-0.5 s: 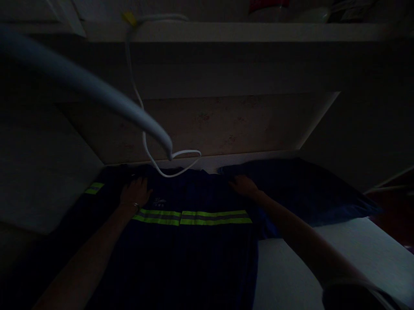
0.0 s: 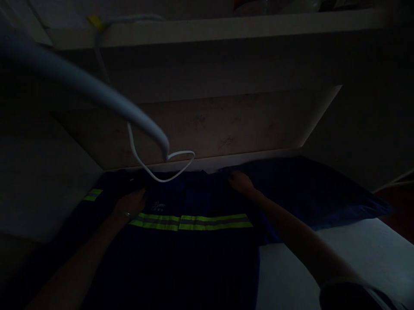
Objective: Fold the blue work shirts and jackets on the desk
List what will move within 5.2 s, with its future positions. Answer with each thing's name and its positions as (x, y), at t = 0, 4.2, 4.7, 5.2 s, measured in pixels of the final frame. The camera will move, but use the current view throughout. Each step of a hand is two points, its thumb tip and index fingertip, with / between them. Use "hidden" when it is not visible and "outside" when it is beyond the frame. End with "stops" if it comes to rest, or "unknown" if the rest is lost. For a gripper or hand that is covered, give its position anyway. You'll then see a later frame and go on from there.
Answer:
blue work shirt with reflective stripes: (184, 243) (200, 255) (203, 253) (201, 256)
left hand: (145, 197)/(145, 196) (95, 213)/(88, 217) (144, 206)/(142, 198) (147, 202)/(144, 194)
right hand: (228, 177)/(232, 178) (180, 231)/(176, 220) stops

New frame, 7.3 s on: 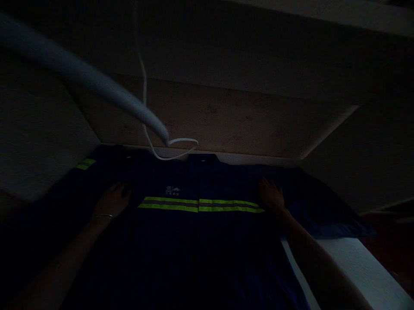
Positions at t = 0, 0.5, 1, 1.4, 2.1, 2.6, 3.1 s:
left hand: (129, 193)/(129, 190) (93, 205)/(96, 202) (131, 189)/(135, 174) (169, 225)/(178, 203) (169, 191)/(169, 183) (171, 190)/(170, 181) (172, 189)/(171, 180)
right hand: (261, 188)/(259, 181) (154, 182)/(154, 177) (155, 179)/(146, 178) (201, 190)/(200, 185) unknown

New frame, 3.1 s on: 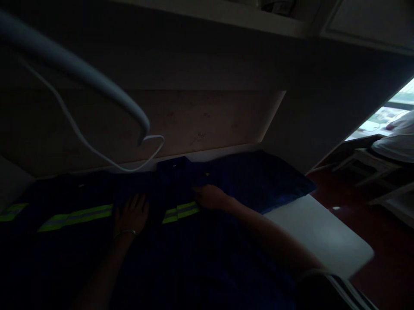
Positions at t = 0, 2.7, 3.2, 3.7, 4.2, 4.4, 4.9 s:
blue work shirt with reflective stripes: (184, 245) (165, 202) (174, 198) (189, 189) (249, 179) (245, 181) (229, 177)
left hand: (146, 204)/(144, 195) (86, 187)/(88, 183) unknown
right hand: (196, 195)/(192, 190) (220, 155)/(218, 157) (221, 175)/(222, 180) (224, 156)/(222, 157) (280, 155)/(282, 152) (261, 155)/(258, 149) unknown

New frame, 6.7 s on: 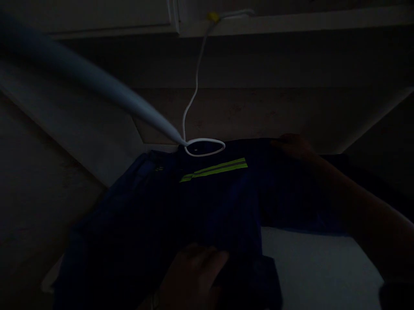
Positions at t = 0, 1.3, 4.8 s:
blue work shirt with reflective stripes: (210, 211) (229, 231) (220, 218)
left hand: (220, 284)/(229, 258) (161, 195)/(159, 192) (161, 179)/(152, 177)
right hand: (271, 142)/(274, 145) outside/(237, 269) unknown

